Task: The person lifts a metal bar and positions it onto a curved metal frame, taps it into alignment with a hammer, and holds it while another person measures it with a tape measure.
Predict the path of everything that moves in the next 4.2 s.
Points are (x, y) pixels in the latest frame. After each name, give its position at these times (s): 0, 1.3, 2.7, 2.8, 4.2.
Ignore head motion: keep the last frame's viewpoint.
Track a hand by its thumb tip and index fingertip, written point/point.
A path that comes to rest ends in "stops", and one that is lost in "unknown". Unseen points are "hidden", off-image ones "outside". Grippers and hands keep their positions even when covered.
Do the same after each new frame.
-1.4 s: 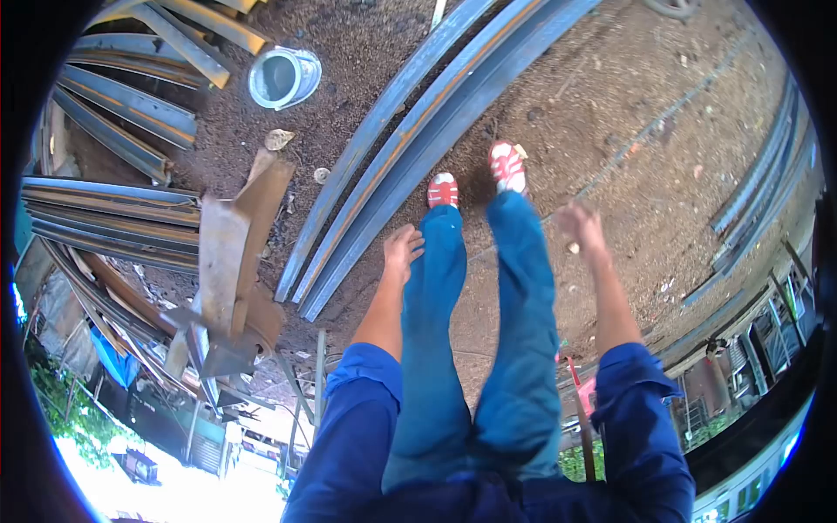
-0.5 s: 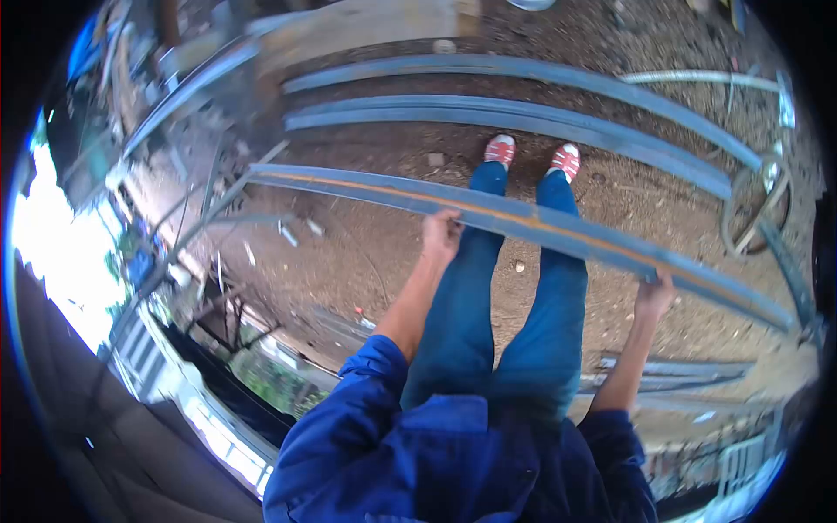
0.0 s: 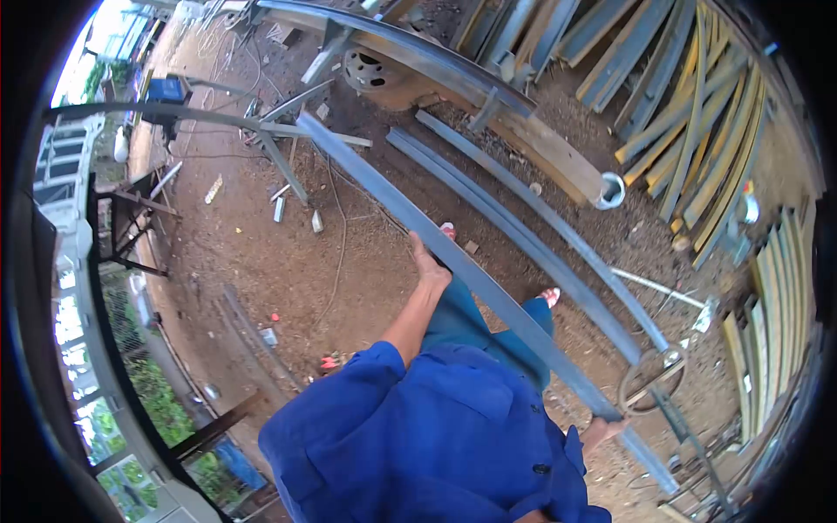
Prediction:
long blue-grey steel bar: (487, 290) (341, 115) (311, 24) (317, 16) (341, 30)
left hand: (413, 229)/(439, 231) (296, 68)/(298, 76) (282, 2)/(286, 7) outside/(290, 4) (300, 4)/(298, 12)
right hand: (628, 413)/(624, 408) (527, 241)/(531, 245) (382, 53)/(399, 59) (389, 33)/(397, 41) (389, 20)/(396, 37)

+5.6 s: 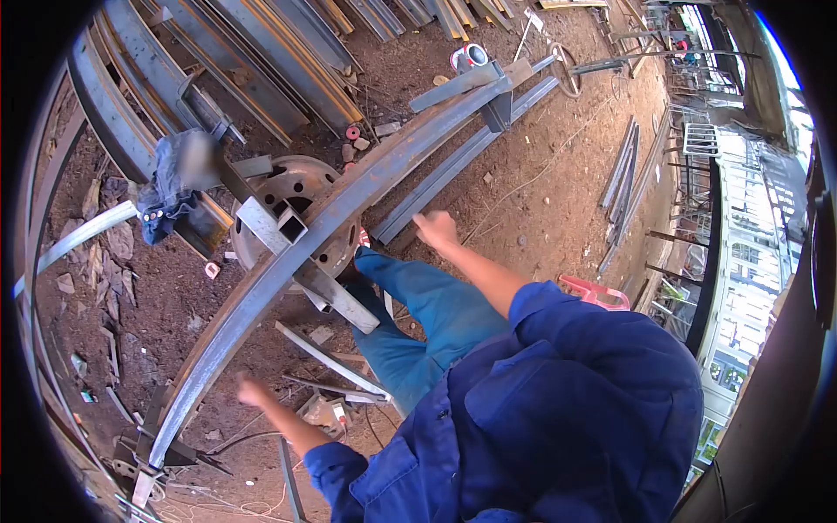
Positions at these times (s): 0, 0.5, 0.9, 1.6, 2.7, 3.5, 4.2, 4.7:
long blue-grey steel bar: (298, 252) (298, 252) (298, 252) (298, 252) (298, 252) (298, 252) (223, 317) (217, 339)
left hand: (250, 370)/(253, 371) (360, 351)/(359, 349) (262, 369)/(257, 359) (375, 387)/(377, 384) (344, 418)/(341, 412) (294, 429)/(291, 423) (177, 442)/(182, 436) (179, 474)/(181, 465)
right hand: (416, 218)/(424, 231) (433, 252)/(435, 257) (428, 248)/(426, 249) (445, 258)/(442, 260) (443, 298)/(442, 295) (343, 323)/(343, 317) (180, 424)/(175, 412) (166, 441)/(155, 421)

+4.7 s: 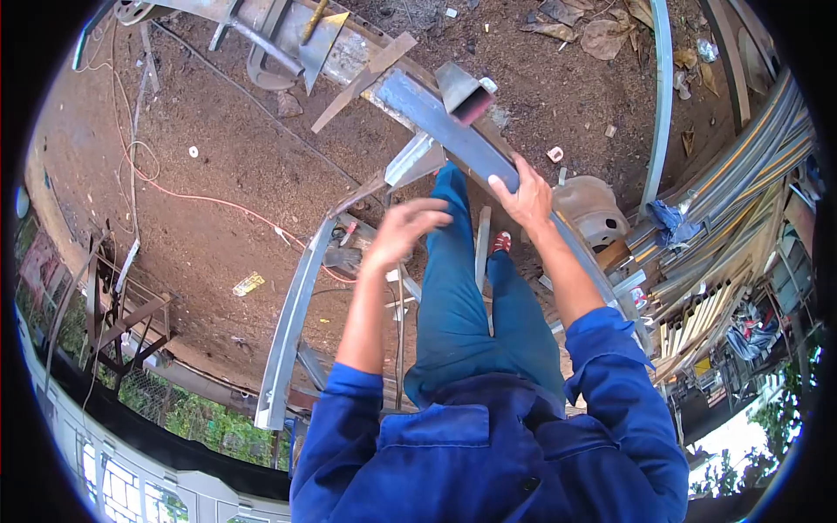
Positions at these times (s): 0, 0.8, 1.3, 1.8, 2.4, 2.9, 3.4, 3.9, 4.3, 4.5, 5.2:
long blue-grey steel bar: (575, 248) (565, 247) (556, 242) (554, 245) (562, 253) (561, 255) (558, 253) (559, 254) (560, 251) (560, 251) (551, 206)
chipping hammer: (268, 48) (266, 57) (289, 119) (293, 95) (292, 98) (375, 116) (356, 107) (305, 112) (370, 133) (403, 153) (385, 274)
left hand: (438, 214)/(444, 205) (260, 32)/(240, 42) (279, 101)/(299, 103) (301, 79)/(306, 90) (303, 101)/(305, 100) (364, 148)/(353, 116) (322, 125)/(349, 127) (280, 110)/(311, 121) (373, 142)/(374, 147) (413, 162)/(402, 154) (401, 264)/(387, 263)
right hand: (493, 178)/(515, 152) (494, 186)/(515, 150) stops

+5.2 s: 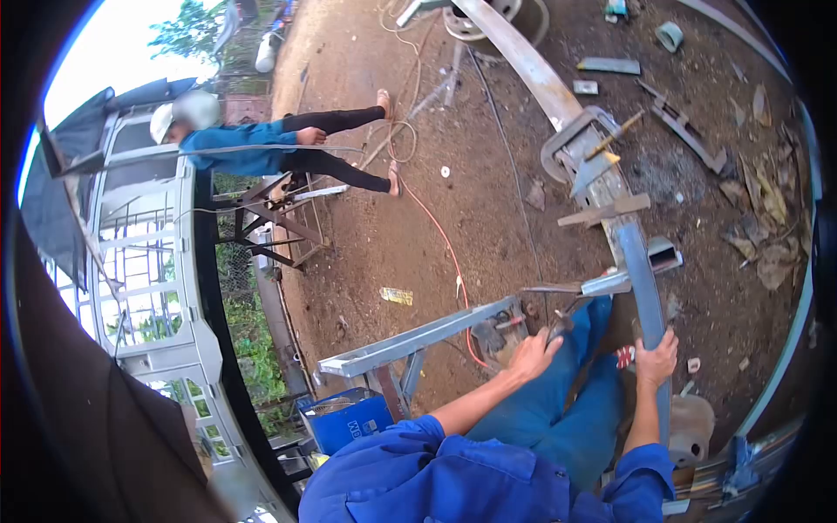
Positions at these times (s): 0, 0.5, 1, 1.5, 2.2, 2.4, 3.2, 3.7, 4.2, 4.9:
long blue-grey steel bar: (663, 405) (682, 433) (682, 433) (682, 433) (682, 433) (682, 433) (682, 433) outside stops
chipping hammer: (549, 333) (519, 376) (588, 342) (615, 370) (601, 494) outside outside outside outside outside
left hand: (558, 340)/(547, 337) (507, 392)/(505, 384) (578, 348)/(572, 349) (604, 370)/(602, 367) (585, 494)/(587, 487) outside outside outside outside outside
right hand: (644, 340)/(671, 327) (656, 426)/(685, 415) outside (490, 472)/(494, 468) (534, 517)/(538, 513) outside outside outside stops

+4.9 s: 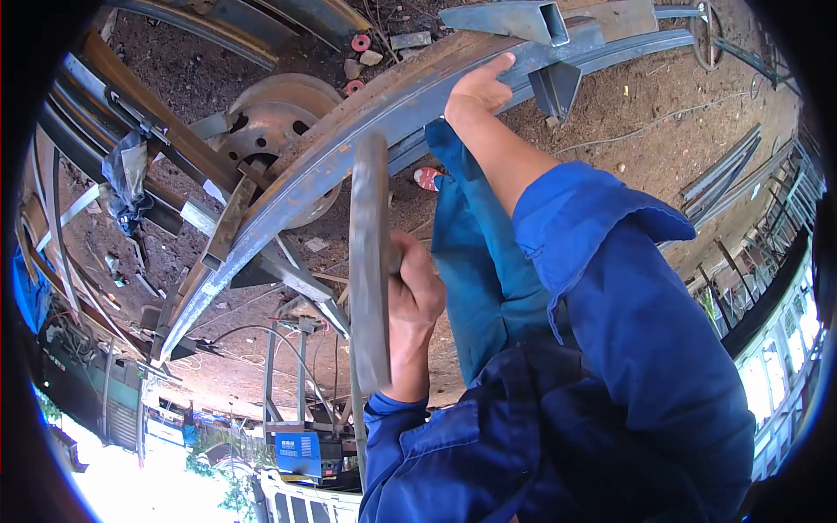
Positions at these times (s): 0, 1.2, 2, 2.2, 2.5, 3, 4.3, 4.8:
long blue-grey steel bar: (262, 225) (267, 225) (264, 227) (282, 209) (310, 196) (368, 166) (392, 170) (405, 140)
chipping hammer: (375, 259) (398, 239) (404, 240) (410, 157) (485, 159) (563, 101) (374, 84) (353, 88)
left hand: (404, 236)/(410, 239) (419, 217)/(425, 222) (418, 219)/(422, 220) (423, 169)/(415, 173) (519, 165)/(482, 161) (560, 100)/(537, 89) (383, 89)/(374, 94) (373, 101)/(346, 99)
right hand: (513, 59)/(486, 84) (514, 59)/(478, 86) (516, 58)/(476, 84) (514, 61)/(474, 82) (509, 56)/(474, 72) (486, 50)/(493, 64) (480, 50)/(479, 75) (464, 54)/(469, 76)

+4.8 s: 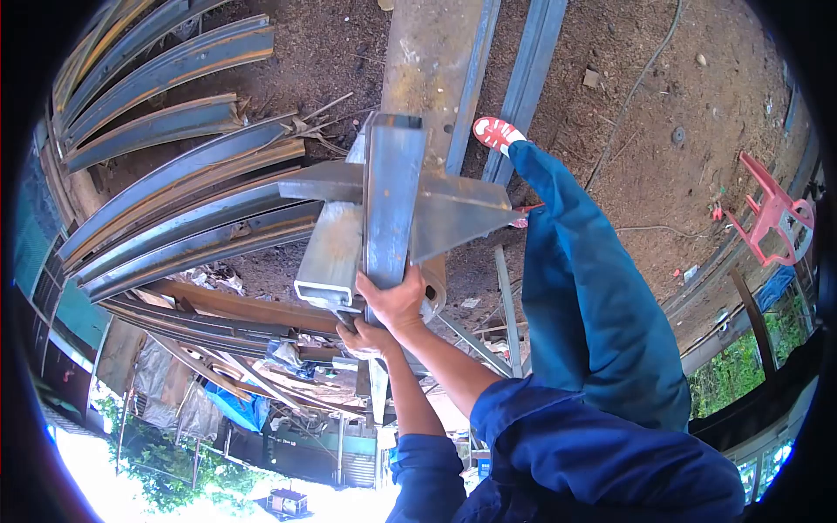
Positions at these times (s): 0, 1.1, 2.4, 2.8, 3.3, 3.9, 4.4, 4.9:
long blue-grey steel bar: (378, 360) (376, 341) (341, 376) (341, 378) (368, 376) (376, 394) (379, 387) (381, 372)
chipping hammer: (343, 315) (351, 323) (351, 312) (353, 311) (353, 320) (345, 324) (408, 415) (390, 449)
left hand: (359, 317)/(347, 319) (359, 315)/(352, 317) (358, 316)/(346, 315) (359, 315)/(345, 313) (359, 318)/(351, 321) (348, 323)/(342, 325) (410, 417)/(417, 411) (388, 452)/(391, 441)
right hand: (357, 276)/(392, 257) (367, 276)/(395, 252) (401, 152)/(417, 119) (392, 149)/(413, 96) (415, 44)/(429, 32) (287, 384)/(279, 357) (363, 379)/(365, 363) (363, 372)/(364, 357)

